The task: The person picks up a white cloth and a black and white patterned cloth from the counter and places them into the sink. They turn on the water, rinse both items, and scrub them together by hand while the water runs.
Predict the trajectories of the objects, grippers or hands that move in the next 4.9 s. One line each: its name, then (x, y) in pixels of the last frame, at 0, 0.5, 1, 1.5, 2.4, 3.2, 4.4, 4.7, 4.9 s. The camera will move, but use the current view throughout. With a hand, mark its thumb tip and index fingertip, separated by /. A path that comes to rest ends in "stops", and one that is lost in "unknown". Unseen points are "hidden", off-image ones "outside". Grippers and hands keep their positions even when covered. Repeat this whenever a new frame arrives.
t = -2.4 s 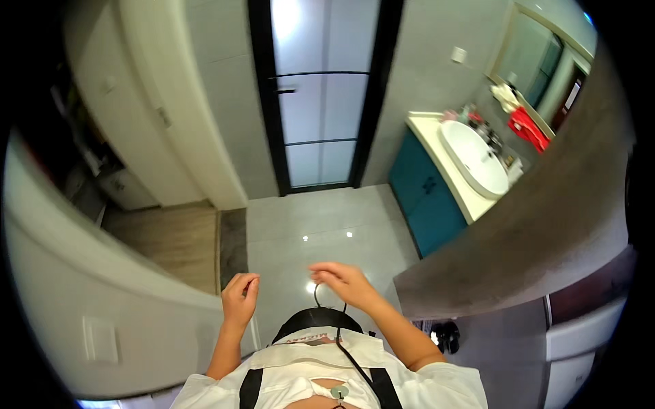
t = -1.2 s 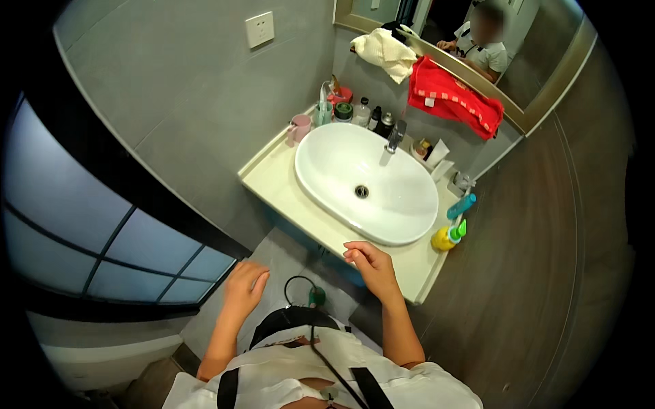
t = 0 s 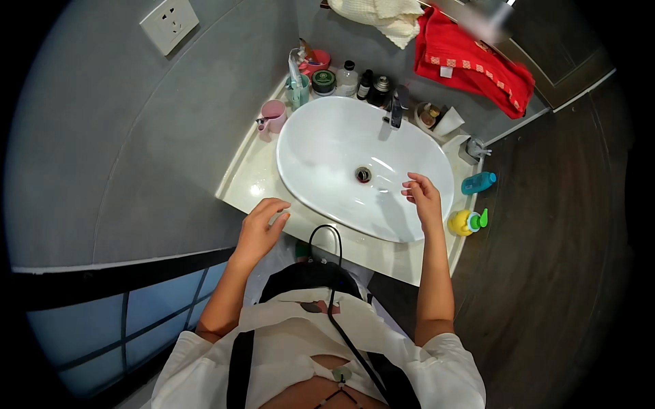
white knitted towel: (381, 14) (381, 14) (358, 6) (356, 8) (403, 172) (396, 154) outside (360, 13) (358, 19)
black and patterned cloth bundle: outside outside outside outside (438, 136) (430, 127) (383, 171) stops
left hand: (287, 215)/(288, 206) (281, 170)/(285, 164) (283, 160)/(288, 157) (288, 159)/(294, 156) (367, 150)/(366, 135) (373, 141)/(368, 129) (303, 104)/(309, 99) (292, 114)/(297, 110) (299, 112)/(304, 108)
right hand: (413, 182)/(409, 175) (395, 117)/(393, 107) (367, 2)/outside (373, 16)/outside (439, 163)/(455, 144) (429, 157)/(447, 139) outside (387, 31)/(404, 14) (387, 42)/(400, 22)

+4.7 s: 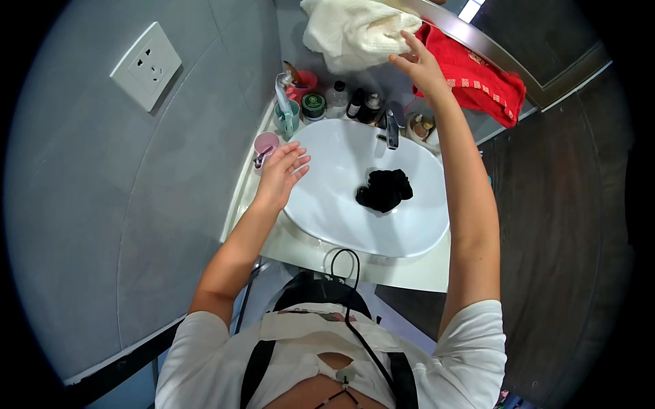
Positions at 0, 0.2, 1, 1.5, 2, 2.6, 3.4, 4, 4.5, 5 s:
white knitted towel: (354, 33) (354, 41) (385, 93) (363, 133) (410, 103) (396, 9) (390, 43) stops
black and patterned cloth bundle: (385, 190) (385, 190) (385, 190) (385, 190) (385, 190) (385, 190) (385, 190) (376, 188) (354, 190) (348, 192)
left hand: (295, 152)/(298, 145) (302, 149)/(305, 142) (342, 149)/(323, 124) (329, 108)/(329, 96) (397, 110)/(393, 82) (353, 21)/(362, 4) (350, 124)/(348, 105) (371, 187)/(365, 190) (331, 188)/(333, 185) (335, 183)/(325, 185)
right hand: (388, 55)/(401, 32) (389, 67)/(398, 42) (417, 55)/(406, 39) (433, 156)/(429, 143) (383, 124)/(402, 100) (413, 35)/(439, 22) (424, 160)/(429, 149) (381, 190)/(390, 188) (365, 196)/(365, 194) (360, 186)/(367, 180)

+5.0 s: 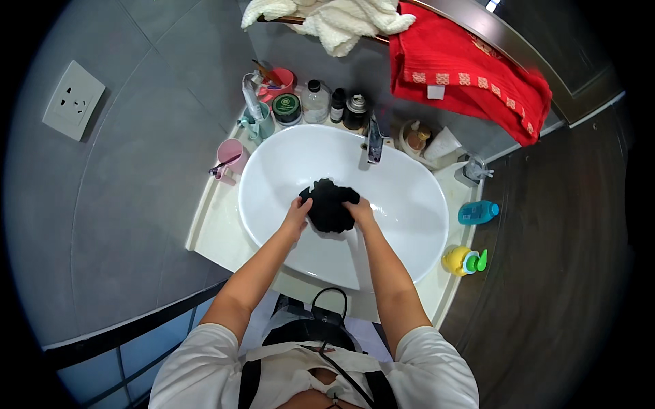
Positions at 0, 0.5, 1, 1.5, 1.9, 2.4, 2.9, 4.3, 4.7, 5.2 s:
black and patterned cloth bundle: (329, 206) (297, 222) (260, 222) (264, 224) (262, 223) (253, 228) (252, 214) (235, 221) (246, 221) (244, 225)
left hand: (311, 196)/(305, 196) (290, 200)/(294, 199) (245, 203)/(252, 200) (244, 202)/(250, 198) (239, 198)/(245, 196) (229, 208)/(237, 204) (239, 198)/(242, 188) (217, 223)/(224, 207) (228, 226)/(233, 208) (224, 228)/(236, 218)
right hand: (344, 201)/(355, 193) (333, 206)/(329, 196) (397, 131)/(395, 130) (405, 153)/(399, 147) (389, 223)/(386, 219) (368, 217)/(374, 204) (364, 204)/(373, 187) (315, 228)/(309, 207) (337, 177)/(328, 162) (339, 184)/(334, 164)

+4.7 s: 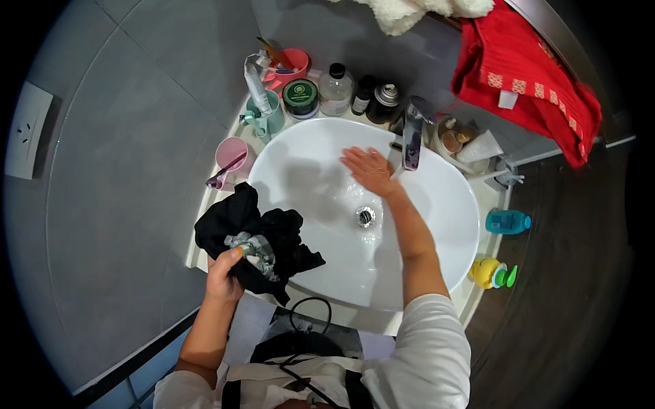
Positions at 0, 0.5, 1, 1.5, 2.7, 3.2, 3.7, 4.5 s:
black and patterned cloth bundle: (256, 243) (255, 249) (232, 252) (242, 247) (231, 245) (225, 244) (205, 246) (213, 226)
left hand: (235, 252)/(239, 226) (230, 256)/(244, 239) (212, 265)/(214, 236) (219, 256)/(225, 230) (203, 256)/(225, 239) (198, 255)/(217, 236) (168, 263)/(191, 246) (179, 243)/(194, 226)
right hand: (356, 176)/(346, 159) (358, 184)/(354, 162) (272, 201)/(268, 174) (347, 180)/(337, 161) (381, 212)/(377, 192) (309, 149)/(317, 127) (264, 221)/(264, 193) (334, 194)/(330, 171)

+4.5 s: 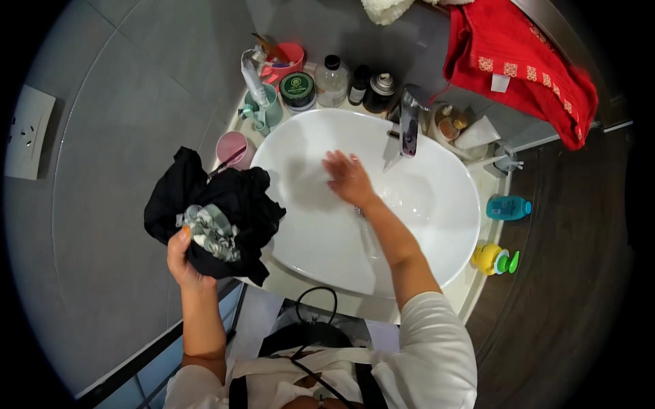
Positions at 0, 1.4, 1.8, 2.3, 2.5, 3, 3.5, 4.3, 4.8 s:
black and patterned cloth bundle: (213, 217) (210, 227) (213, 218) (205, 226) (213, 226) (192, 233) (209, 224) (238, 205) (251, 202)
left hand: (181, 235)/(194, 218) (174, 240)/(194, 221) (176, 236)/(200, 215) (177, 243)/(195, 222) (185, 243)/(204, 223) (160, 248)/(181, 231) (167, 241)/(179, 222) (206, 217)/(220, 202) (220, 212)/(239, 197)
right hand: (333, 184)/(329, 162) (337, 200)/(329, 183) (353, 240)/(343, 221) (353, 135)/(370, 115) (346, 119)/(372, 106) (288, 136)/(309, 121) (275, 197)/(278, 177) (327, 188)/(331, 167) (416, 192)/(411, 175)

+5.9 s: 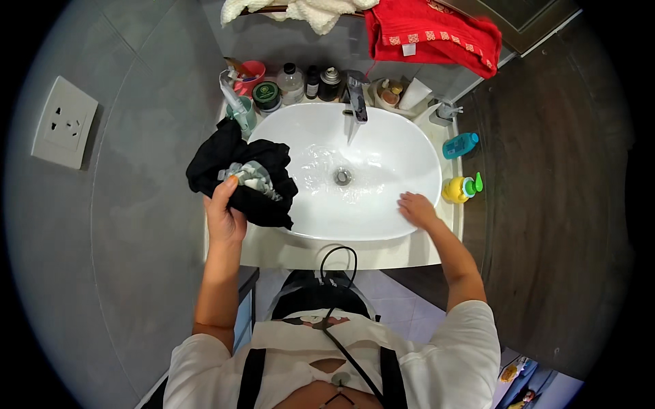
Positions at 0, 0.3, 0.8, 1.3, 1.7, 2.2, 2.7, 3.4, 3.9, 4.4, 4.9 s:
black and patterned cloth bundle: (244, 176) (269, 173) (295, 174) (270, 191) (262, 187) (253, 187) (240, 203) (238, 209) (254, 195) (251, 209) (235, 211)
left hand: (229, 180)/(226, 157) (264, 168)/(258, 145) (284, 161)/(280, 150) (246, 194)/(255, 185) (238, 192)/(250, 183) (225, 192)/(240, 182) (210, 213)/(226, 203) (204, 222)/(218, 210) (222, 204)/(233, 191) (216, 217)/(229, 207) (209, 223)/(222, 211)
right hand: (394, 212)/(394, 205) (392, 189)/(392, 191) (371, 177)/(370, 176) (345, 172)/(349, 156) (338, 185)/(340, 172) (346, 181)/(346, 167) (305, 147)/(307, 125) (269, 210)/(261, 195) (408, 180)/(407, 160) (334, 170)/(332, 151) (291, 191)/(281, 173)

